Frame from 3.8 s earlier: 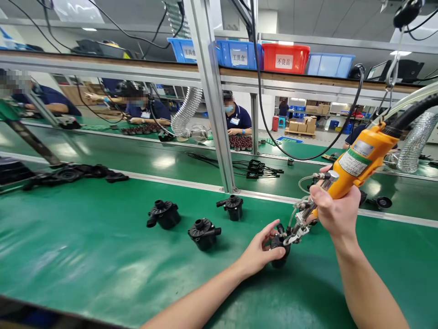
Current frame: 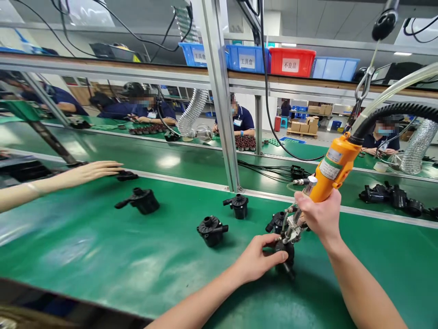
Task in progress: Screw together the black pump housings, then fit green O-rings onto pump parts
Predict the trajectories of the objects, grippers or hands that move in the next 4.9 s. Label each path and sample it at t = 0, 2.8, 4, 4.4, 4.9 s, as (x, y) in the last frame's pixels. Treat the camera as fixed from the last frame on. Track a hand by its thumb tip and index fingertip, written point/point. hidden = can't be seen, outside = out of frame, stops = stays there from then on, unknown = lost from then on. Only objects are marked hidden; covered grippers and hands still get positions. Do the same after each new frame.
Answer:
orange electric screwdriver: (330, 172) (382, 177) (370, 173) (373, 170) (340, 170)
left hand: (290, 257)/(288, 254) (283, 265)/(284, 246) (288, 264)/(285, 245) (290, 262)/(284, 251) (289, 262)/(287, 251)
right hand: (296, 194)/(308, 187) (331, 193)/(343, 182) (319, 192)/(335, 179) (321, 195)/(336, 177) (302, 198)/(314, 190)

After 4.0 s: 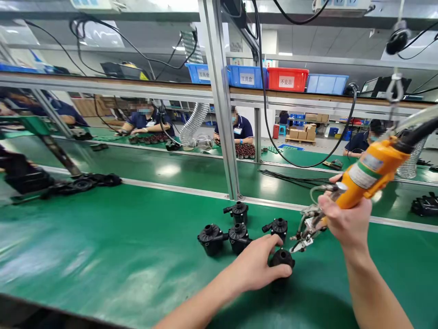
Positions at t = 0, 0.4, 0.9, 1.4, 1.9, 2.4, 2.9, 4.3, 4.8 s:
orange electric screwdriver: (361, 178) (363, 176) (334, 176) (340, 178) (386, 172) (352, 170) (332, 173) (375, 178) (359, 175)
black pump housing: (282, 267) (283, 265) (284, 265) (278, 263) (260, 234) stops
black pump housing: (278, 229) (278, 229) (278, 229) (278, 229) (289, 250) (290, 250) (290, 251) (288, 266) (288, 265)
left hand: (289, 270)/(285, 251) (291, 268)/(284, 258) (290, 268)/(287, 258) (281, 267)/(278, 257) (296, 254)/(294, 238) (297, 260)/(290, 249) (298, 261)/(292, 250) (296, 271)/(295, 255) (299, 263)/(299, 256)
right hand: (315, 197)/(330, 185) (317, 200)/(331, 183) (299, 203)/(311, 195) (308, 200)/(321, 189) (342, 183)/(353, 177) (314, 189)/(325, 184) (301, 192)/(313, 188) (328, 197)/(340, 181) (317, 200)/(329, 184)

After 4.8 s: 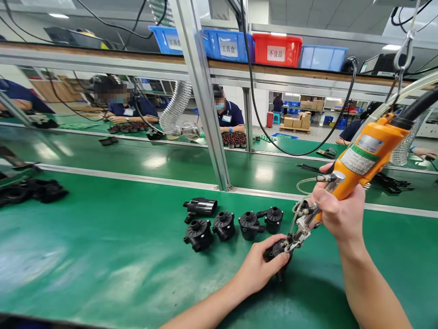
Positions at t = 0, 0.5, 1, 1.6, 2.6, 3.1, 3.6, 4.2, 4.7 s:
orange electric screwdriver: (357, 163) (339, 169) (396, 167) (369, 165) (387, 166) (350, 165) (350, 169) (387, 166) (350, 173)
black pump housing: (279, 256) (280, 257) (287, 254) (286, 255) (285, 253) (284, 250) (283, 251) (285, 254) (285, 255)
left hand: (290, 254)/(290, 246) (290, 255)/(289, 249) (290, 260)/(285, 241) (295, 264)/(290, 245) (289, 252)/(281, 231) (294, 256)/(292, 223) (291, 254)/(280, 232) (296, 267)/(288, 240) (297, 269)/(290, 242)
right hand: (310, 191)/(323, 173) (296, 198)/(310, 191) (339, 187)/(355, 172) (318, 191)/(331, 177) (339, 187)/(351, 170) (308, 193)/(322, 180) (313, 188)/(328, 175) (334, 191)/(347, 173) (304, 199)/(320, 188)

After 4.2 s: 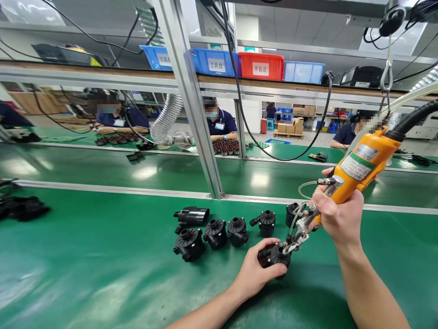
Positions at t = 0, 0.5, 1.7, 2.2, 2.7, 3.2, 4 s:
orange electric screwdriver: (356, 168) (326, 176) (388, 171) (379, 173) (357, 172) (343, 177) (358, 171)
black pump housing: (294, 216) (294, 216) (292, 263) (288, 259) (287, 257) (291, 263) (286, 256)
black pump housing: (276, 259) (273, 257) (319, 245) stops
left hand: (287, 271)/(280, 245) (288, 273)/(282, 247) (295, 268)/(290, 250) (296, 268)/(291, 238) (297, 268)/(292, 238) (297, 264)/(286, 243) (297, 264)/(289, 247)
right hand: (312, 193)/(325, 176) (286, 202)/(302, 192) (336, 192)/(348, 177) (328, 197)/(342, 178) (314, 201)/(325, 187) (307, 199)/(319, 186) (318, 194)/(330, 183)

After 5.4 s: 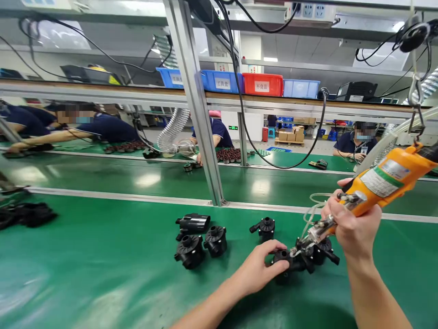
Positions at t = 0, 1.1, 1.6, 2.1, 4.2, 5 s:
orange electric screwdriver: (380, 183) (328, 183) (371, 185) hidden hidden (344, 186)
black pump housing: (281, 265) (280, 262) (275, 272) (281, 262) (283, 237) (283, 237)
black pump housing: (216, 240) (216, 240) (216, 240) (216, 240) (272, 267) (276, 270)
left hand: (286, 264)/(287, 253) (291, 264)/(286, 259) (284, 272)/(274, 259) (291, 272)/(285, 240) (270, 281)/(275, 239) (276, 288)/(279, 250)
right hand: (328, 202)/(342, 187) (294, 207)/(307, 198) (321, 197)/(336, 188) unknown

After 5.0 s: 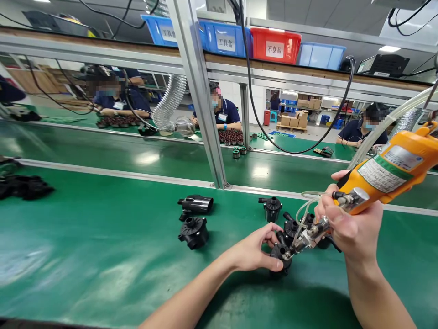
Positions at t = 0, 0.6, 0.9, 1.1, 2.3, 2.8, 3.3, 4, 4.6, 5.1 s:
orange electric screwdriver: (380, 175) (344, 173) (409, 171) (399, 167) hidden (379, 190) (358, 180) (334, 169) (418, 172) (380, 171)
black pump housing: (194, 232) (194, 232) (194, 232) (194, 232) (194, 232) (252, 247) (285, 256) (286, 259) (282, 250) (281, 251)
black pump housing: (281, 255) (280, 258) (283, 250) (285, 252) (295, 239) stops
left hand: (281, 271)/(283, 235) (284, 271)/(278, 238) (290, 256)/(272, 237) (294, 257)/(285, 239) (263, 232)/(264, 219) (250, 251)/(231, 257) (285, 264)/(281, 236) (287, 264)/(280, 237) (289, 258)/(277, 241) (292, 258)/(284, 242)
right hand: (316, 207)/(333, 182) (305, 198)/(320, 185) (343, 192)/(360, 177) (344, 190)/(359, 174) unknown

